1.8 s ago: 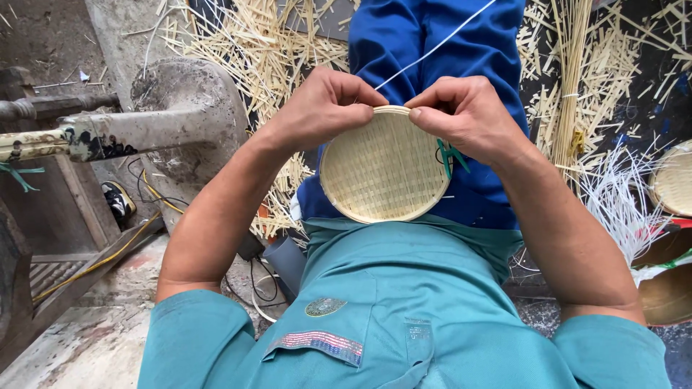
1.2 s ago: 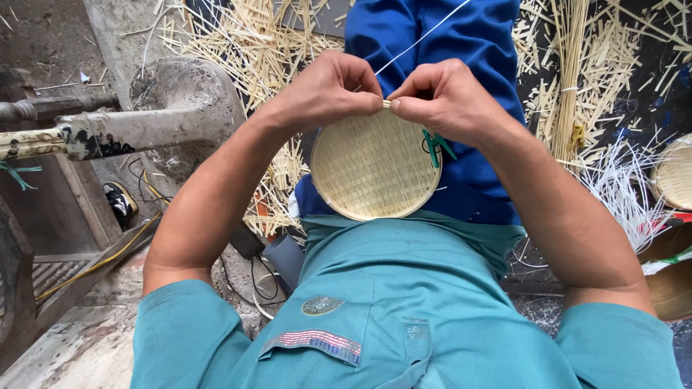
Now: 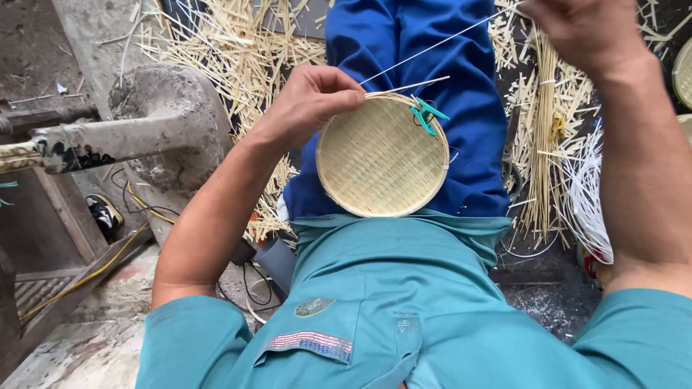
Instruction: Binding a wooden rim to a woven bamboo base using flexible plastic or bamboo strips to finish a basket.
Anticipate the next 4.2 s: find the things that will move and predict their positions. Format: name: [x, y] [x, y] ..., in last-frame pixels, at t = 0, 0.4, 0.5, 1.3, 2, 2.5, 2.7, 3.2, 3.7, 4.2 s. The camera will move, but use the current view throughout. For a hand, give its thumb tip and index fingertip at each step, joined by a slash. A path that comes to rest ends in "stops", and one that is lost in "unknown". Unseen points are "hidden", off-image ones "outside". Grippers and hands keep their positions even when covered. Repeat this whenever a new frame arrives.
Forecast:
round woven bamboo basket: [383, 156] [381, 162] [378, 161] [378, 155] [383, 154] [385, 154] [388, 155] [379, 141] [374, 141] [388, 154]
white plastic binding strip: [438, 44] [497, 74] [438, 92] [324, 31] [377, 21] [366, 14] [366, 11] [275, 58] [428, 170] [354, 69]
green plastic clothespin: [427, 115] [420, 118] [418, 117] [430, 121] [433, 128] [436, 129] [440, 127] [428, 100] [418, 93] [451, 137]
left hand: [360, 99]/[364, 98] [353, 109]/[357, 110] [352, 109]/[354, 109] [354, 100]/[361, 99] [360, 103]/[365, 100] [362, 103]/[365, 100] [361, 103]/[364, 96] [339, 106]/[344, 92] [337, 94]/[343, 76] [367, 118]/[374, 95]
right hand: [529, 7]/[540, 13] [670, 63]/[663, 84] [661, 81]/[659, 96] [358, 21]/[366, 28] [372, 23]/[376, 36] [362, 63]/[369, 75] [366, 76]/[369, 83] [348, 118]/[356, 112] [442, 210]/[437, 193] [374, 51]/[380, 35]

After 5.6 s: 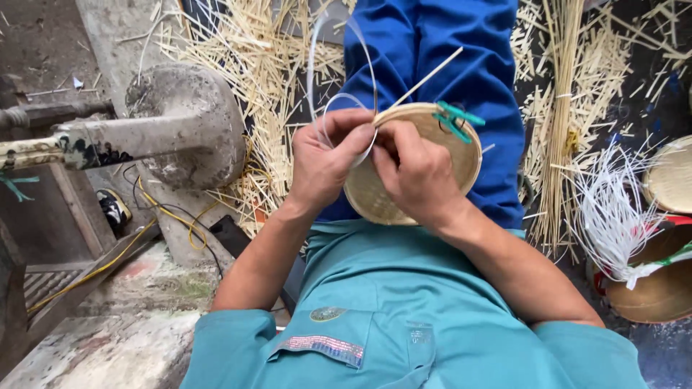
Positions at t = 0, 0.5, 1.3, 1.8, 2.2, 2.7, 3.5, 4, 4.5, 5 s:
round woven bamboo basket: [412, 163] [406, 166] [390, 187] [381, 180] stops
white plastic binding strip: [319, 38] [399, 93] [329, 185] [370, 117] [365, 113] [367, 129] [374, 126] [378, 122] [381, 125] [392, 132]
green plastic clothespin: [456, 120] [447, 122] [460, 188] hidden hidden hidden hidden hidden hidden hidden
left hand: [366, 129]/[371, 117] [366, 129]/[371, 116] [395, 140]/[390, 82] [386, 135]/[384, 125] [381, 129]/[381, 120] [381, 130]/[380, 121] [387, 129]/[383, 121] stops
right hand: [373, 146]/[381, 133] [404, 180]/[396, 158] [395, 128]/[395, 113] [396, 141]/[406, 123] [391, 137]/[396, 124] [394, 152]/[395, 143] [394, 145]/[396, 132] [398, 150]/[402, 135] [396, 144]/[400, 139] [396, 155]/[395, 138]

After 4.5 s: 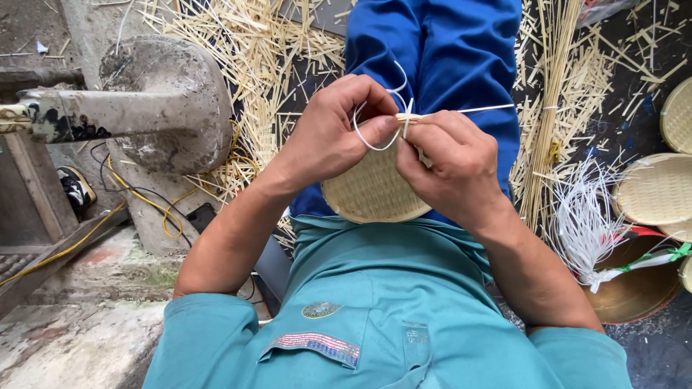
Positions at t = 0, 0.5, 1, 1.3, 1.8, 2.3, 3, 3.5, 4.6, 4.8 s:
round woven bamboo basket: [381, 171] [382, 170] [388, 170] [391, 171] [386, 172] [385, 172] [394, 176] [392, 176] [394, 188] [397, 192]
white plastic binding strip: [387, 117] [398, 125] [420, 110] [416, 108] [411, 104] [397, 107] [404, 87] [406, 93] [420, 155] [414, 170]
green plastic clothespin: hidden hidden hidden hidden [452, 170] [446, 166] [450, 182] hidden [464, 170] [459, 213]
left hand: [393, 123]/[389, 114] [395, 120]/[390, 112] [393, 122]/[396, 110] [395, 125]/[392, 118] [390, 123]/[384, 117] [385, 117]/[387, 103] [378, 129]/[396, 117] [386, 127]/[401, 109] [408, 139]/[408, 123] [413, 144]/[413, 126]
right hand: [402, 138]/[407, 133] [402, 150]/[403, 132] [418, 143]/[422, 137] [437, 121]/[436, 108] [413, 127]/[411, 119] [403, 120]/[404, 120] [402, 117]/[408, 109] [407, 138]/[412, 127] [424, 182]/[413, 148] [422, 145]/[422, 136]

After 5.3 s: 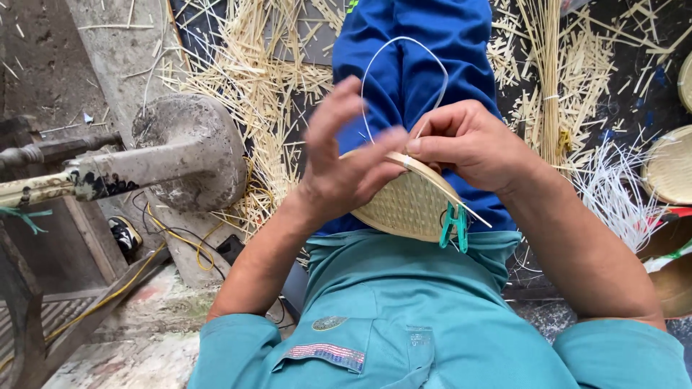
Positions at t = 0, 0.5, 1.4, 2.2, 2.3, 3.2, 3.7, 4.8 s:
round woven bamboo basket: [404, 197] [405, 193] [413, 168] [401, 182] [399, 182] [385, 155] [384, 152] [429, 146]
white plastic binding strip: [402, 41] [552, 102] [459, 86] [457, 98] [453, 97] [429, 84] [432, 81] [462, 49]
green plastic clothespin: [454, 226] [456, 208] [436, 116] [538, 59] [591, 21] outside outside hidden
left hand: [407, 161]/[397, 131] [396, 161]/[401, 145] [372, 134]/[384, 109] [384, 125]/[382, 126] [382, 128]/[378, 127] [356, 111]/[351, 117] [357, 109]/[351, 113] [412, 81]/[398, 91]
right hand: [413, 145]/[410, 154] [617, 83]/[604, 82] [448, 139]/[459, 90] [527, 70]/[558, 38] [577, 29]/[605, 2] outside outside [467, 99]/[457, 87]

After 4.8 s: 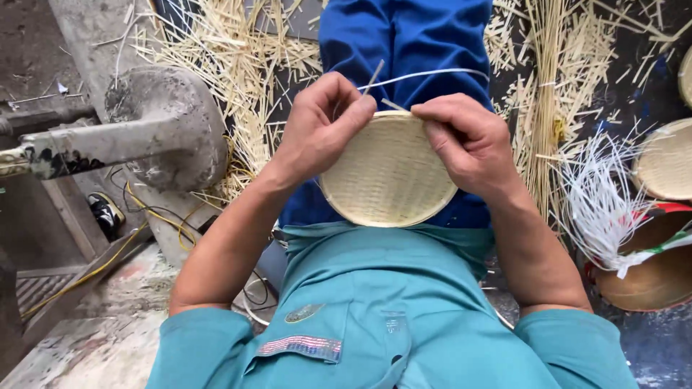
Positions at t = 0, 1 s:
white plastic binding strip: [422, 73] [389, 98]
left hand: [372, 104]/[359, 112] [352, 136]/[372, 121]
right hand: [427, 124]/[417, 112] [406, 97]/[418, 87]

